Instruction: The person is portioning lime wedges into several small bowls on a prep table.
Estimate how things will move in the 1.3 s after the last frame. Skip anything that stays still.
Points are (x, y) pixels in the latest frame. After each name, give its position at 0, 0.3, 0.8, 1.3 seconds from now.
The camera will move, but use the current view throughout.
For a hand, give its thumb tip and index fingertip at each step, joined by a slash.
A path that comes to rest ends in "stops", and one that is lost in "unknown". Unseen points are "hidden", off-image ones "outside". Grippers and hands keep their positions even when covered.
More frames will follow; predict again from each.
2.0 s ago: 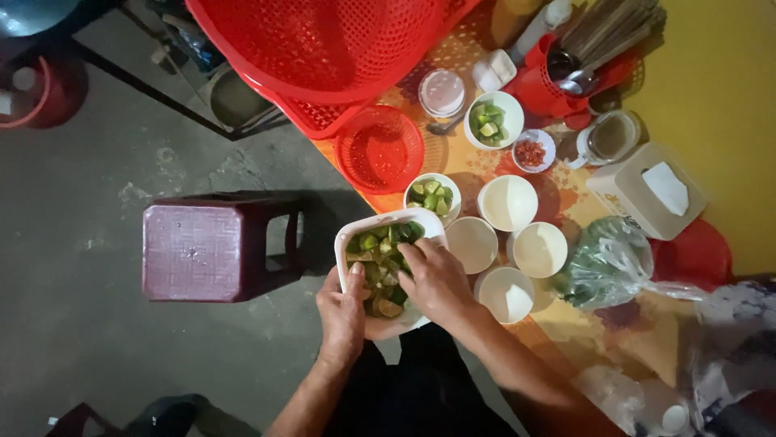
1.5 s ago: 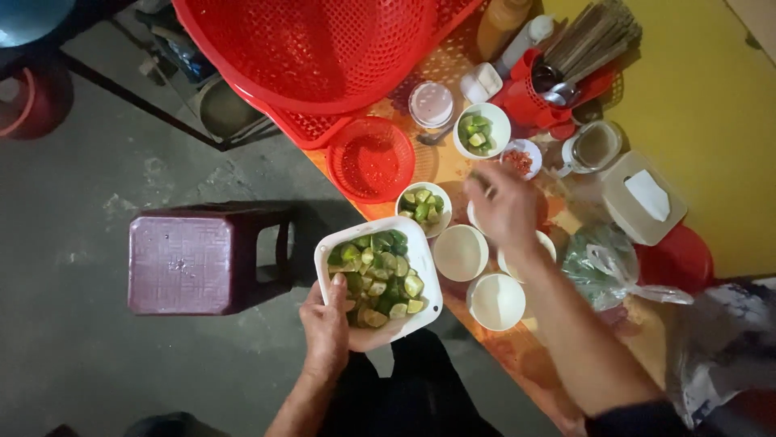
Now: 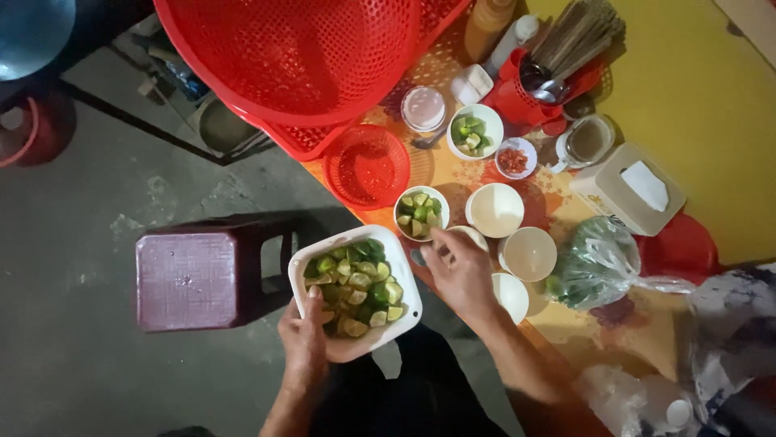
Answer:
white square strainer basket: (354, 291) (399, 306) (517, 364) (545, 386)
left hand: (315, 291)/(325, 285) (362, 290)/(369, 289) (406, 252)/(409, 265) (410, 235)/(406, 235)
right hand: (424, 250)/(430, 229) (451, 310)/(445, 299) (543, 407)/(538, 432) (562, 427)/outside

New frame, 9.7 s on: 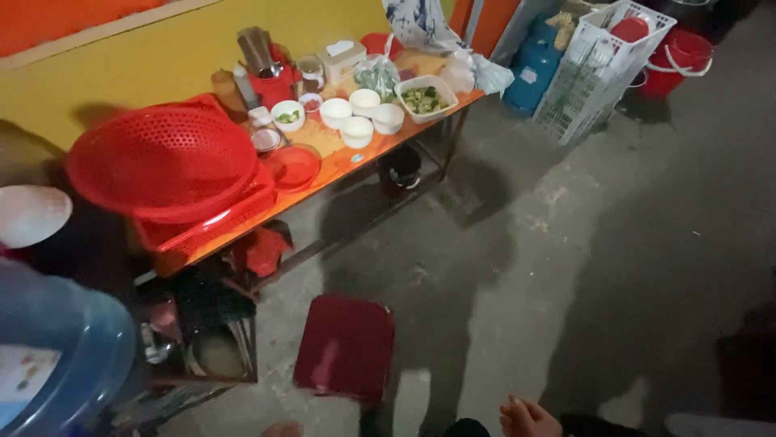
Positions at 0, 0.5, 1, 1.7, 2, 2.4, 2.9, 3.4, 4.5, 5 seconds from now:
white square strainer basket: (426, 98) (426, 98) (426, 98) (426, 98) (426, 98) (427, 100) (428, 67) (344, 81) (315, 95) (309, 86)
right hand: (515, 396)/(507, 398) (530, 292)/(527, 299) (525, 217)/(520, 223) (474, 134)/(474, 141) (461, 119)/(463, 126) (449, 115)/(450, 121) (452, 80)/(451, 90) (364, 88)/(358, 69) (326, 135)/(309, 109) (315, 111)/(309, 100)

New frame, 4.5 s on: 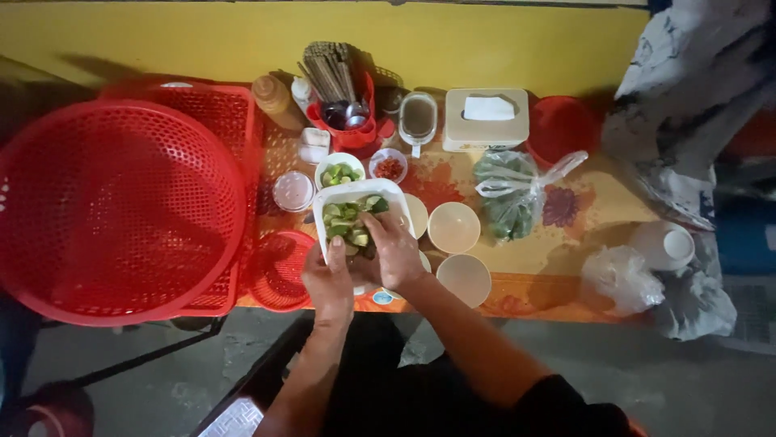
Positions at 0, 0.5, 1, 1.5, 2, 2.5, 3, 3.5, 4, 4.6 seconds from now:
white square strainer basket: (361, 226) (356, 214) (340, 207) (342, 203) (349, 201) (357, 195) (355, 188) (354, 189) (346, 188) (353, 190)
handful of lime wedges: hidden (376, 210) (406, 204) (402, 221) (402, 221) hidden hidden hidden hidden hidden
left hand: (336, 231)/(336, 235) (340, 214)/(330, 213) (322, 211)/(305, 208) (323, 214)/(309, 210) (332, 211)/(312, 207) (341, 201)/(320, 196) (343, 193)/(318, 187) (340, 193)/(314, 189) (332, 196)/(307, 193) (337, 201)/(317, 198)
right hand: (359, 258)/(358, 213) (367, 215)/(367, 198) (391, 201)/(393, 189) (378, 224)/(375, 189) (343, 234)/(347, 187) (376, 215)/(376, 199) (383, 214)/(390, 188) (375, 212)/(381, 184) (388, 219)/(392, 196) (364, 213)/(382, 173)

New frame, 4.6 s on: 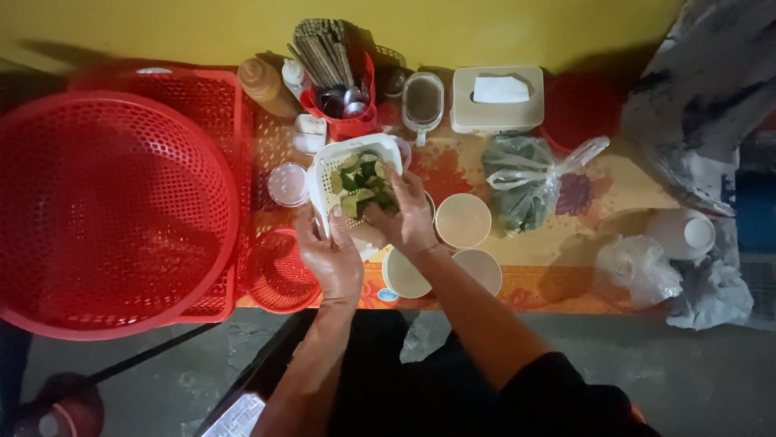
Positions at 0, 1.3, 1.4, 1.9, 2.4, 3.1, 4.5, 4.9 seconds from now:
white square strainer basket: (356, 189) (361, 209) (374, 220) (397, 241) (405, 252) (415, 265) (435, 251) (617, 262)
left hand: (339, 202)/(317, 197) (338, 213)/(316, 201) (346, 225)/(325, 208) (378, 263)/(352, 237) (368, 272)/(359, 245) (387, 286)/(370, 262) (400, 274)/(389, 249) (430, 282)/(431, 256)
right hand: (367, 209)/(386, 166) (422, 215)/(436, 185) (422, 217)/(437, 187) (426, 251)/(436, 226) (420, 261)/(423, 240) (416, 282)/(419, 259) (469, 267)/(470, 289) (625, 314)/(612, 320)

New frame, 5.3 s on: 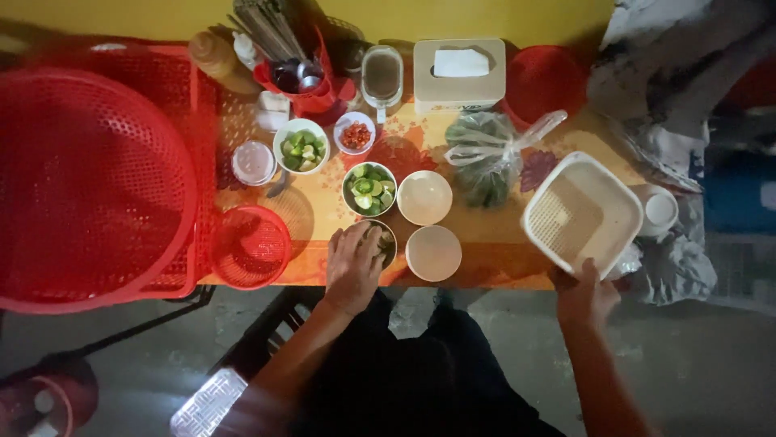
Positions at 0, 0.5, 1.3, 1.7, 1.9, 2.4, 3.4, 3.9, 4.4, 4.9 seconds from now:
white square strainer basket: (582, 215) (574, 188) (582, 179) stops
small white bowl: (369, 189) (369, 189) (346, 193) (362, 187) stops
knotted clear plastic bag of limes: (483, 158) (483, 158) (483, 158) (483, 158) (483, 158) (483, 158) (483, 158) (491, 156) (518, 206) (522, 208)
left hand: (384, 248)/(382, 231) (344, 203)/(335, 197) (321, 202)/(322, 196) (355, 206)/(342, 179) (363, 203)/(352, 174) (362, 206)/(345, 172) (450, 237)/(441, 217) (496, 180)/(496, 176) (549, 241)/(545, 230) (502, 192)/(504, 196)
right hand: (590, 258)/(591, 266) (578, 235)/(575, 244) (447, 211)/(455, 206) (456, 200)/(464, 198) (454, 203)/(463, 202) (440, 218)/(454, 197) (477, 242)/(482, 239) (561, 225)/(561, 214) (538, 256)/(531, 244) (568, 255)/(576, 240)

